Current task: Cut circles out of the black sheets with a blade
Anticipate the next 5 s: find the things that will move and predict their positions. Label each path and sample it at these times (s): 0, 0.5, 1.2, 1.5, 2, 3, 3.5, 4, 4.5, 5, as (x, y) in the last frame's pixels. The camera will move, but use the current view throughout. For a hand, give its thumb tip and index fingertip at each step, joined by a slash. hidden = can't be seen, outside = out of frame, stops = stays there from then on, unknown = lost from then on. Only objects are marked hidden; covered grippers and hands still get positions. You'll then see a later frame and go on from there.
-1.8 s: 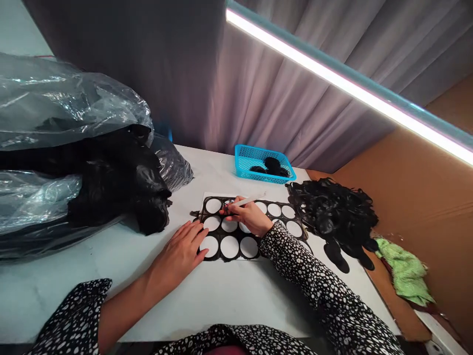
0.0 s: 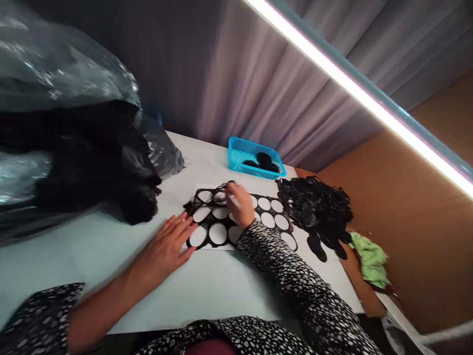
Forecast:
white craft knife: (233, 199) (249, 203) (220, 242) (205, 273) (313, 217) (325, 201) (324, 208) (297, 241) (301, 239) (300, 243)
bunch of black cut rings: (223, 193) (234, 208) (199, 240) (196, 238) (295, 225) (297, 199) (298, 200) (283, 201) (296, 205) (298, 208)
left hand: (194, 244)/(199, 227) (188, 259)/(195, 245) (188, 267)/(195, 252) (184, 266)/(194, 251) (202, 233)/(211, 221) (300, 206)/(294, 190) (295, 194)/(288, 180) (295, 192)/(287, 176) (300, 218)/(311, 177) (299, 220)/(321, 188)
right hand: (227, 194)/(225, 196) (232, 204)/(239, 207) (199, 247)/(205, 250) (197, 248)/(197, 258) (287, 217)/(293, 222) (306, 197)/(303, 204) (317, 207)/(308, 211) (277, 221)/(278, 225) (287, 212)/(281, 210) (287, 214)/(280, 212)

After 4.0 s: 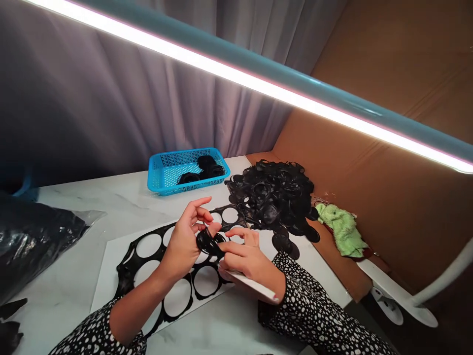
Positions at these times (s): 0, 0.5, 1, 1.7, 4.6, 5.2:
white craft knife: (250, 283) (252, 280) (251, 291) (209, 147) (295, 350) (198, 267)
bunch of black cut rings: (211, 243) (222, 247) (219, 258) (191, 165) (180, 175) (180, 175)
left hand: (221, 223)/(212, 200) (236, 260)/(218, 206) (230, 270)/(214, 239) (173, 229)/(177, 214) outside/(91, 259) (159, 289)/(154, 208)
right hand: (220, 265)/(224, 269) (229, 246)/(222, 245) (227, 251)/(220, 251) (190, 164)/(196, 165) unknown

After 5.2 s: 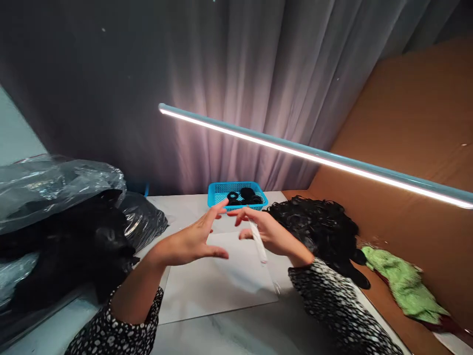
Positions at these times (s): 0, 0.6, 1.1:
white craft knife: (257, 240) (232, 239) (256, 240)
left hand: (232, 250)/(233, 203) (227, 234)/(222, 207) (235, 244)/(228, 215)
right hand: (233, 236)/(236, 229) (218, 241)/(222, 225) (243, 250)/(244, 224)

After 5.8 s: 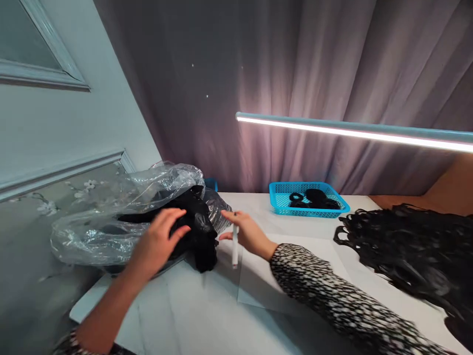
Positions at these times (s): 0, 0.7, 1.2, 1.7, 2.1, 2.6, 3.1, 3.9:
white craft knife: (235, 244) (202, 164) (235, 164) (342, 234) (392, 272) (447, 289) (443, 295) (436, 307)
black sheet with circle pattern: hidden (196, 182) (239, 200) (290, 246) (305, 288) (283, 255) (274, 257) (274, 257)
stack of black sheets: (185, 225) (172, 220) (179, 219) (187, 205) stops
left hand: (190, 229)/(189, 215) (179, 199)/(181, 186) (191, 198)/(191, 173) (274, 211)/(261, 217) (270, 239)/(262, 236) (253, 226)/(259, 221) (328, 284)/(353, 273) (253, 270)/(257, 244)
right hand: (222, 236)/(221, 215) (196, 153)/(197, 158) (215, 150)/(224, 161) (298, 219)/(315, 218) (365, 262)/(360, 260) (422, 277)/(416, 275) unknown

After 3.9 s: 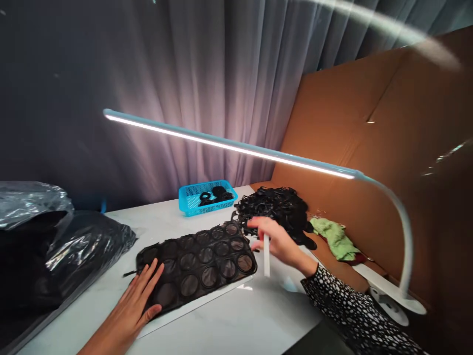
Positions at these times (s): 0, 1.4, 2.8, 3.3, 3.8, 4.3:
white craft knife: (266, 253) hidden (235, 247) (249, 233) (247, 237) (247, 237)
left hand: (160, 301)/(162, 268) (149, 219)/(143, 195) (228, 269)/(229, 250) (228, 275)/(232, 258) stops
right hand: (256, 244)/(261, 241) (245, 207)/(240, 203) (228, 235)/(229, 237) (235, 242)/(239, 245) (234, 249)/(236, 251) (234, 249)/(236, 251)

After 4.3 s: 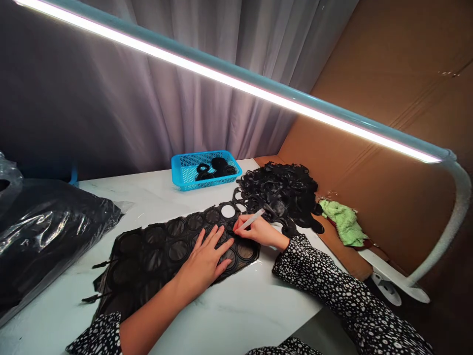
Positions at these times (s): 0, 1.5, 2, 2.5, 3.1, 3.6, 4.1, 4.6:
white craft knife: (251, 220) (266, 242) (263, 259) (247, 252) (242, 268) (236, 227) (235, 235) (236, 234)
left hand: (227, 259)/(234, 241) (234, 282)/(246, 262) (236, 281)/(245, 262) (226, 307)/(223, 277) (228, 309)/(225, 278) (225, 281)/(223, 257) stops
right hand: (236, 232)/(237, 234) (248, 253)/(250, 255) (257, 243)/(255, 246) (228, 263)/(234, 267) (227, 274)/(230, 277) (222, 236)/(225, 239) (220, 244)/(225, 245) (218, 246)/(225, 249)

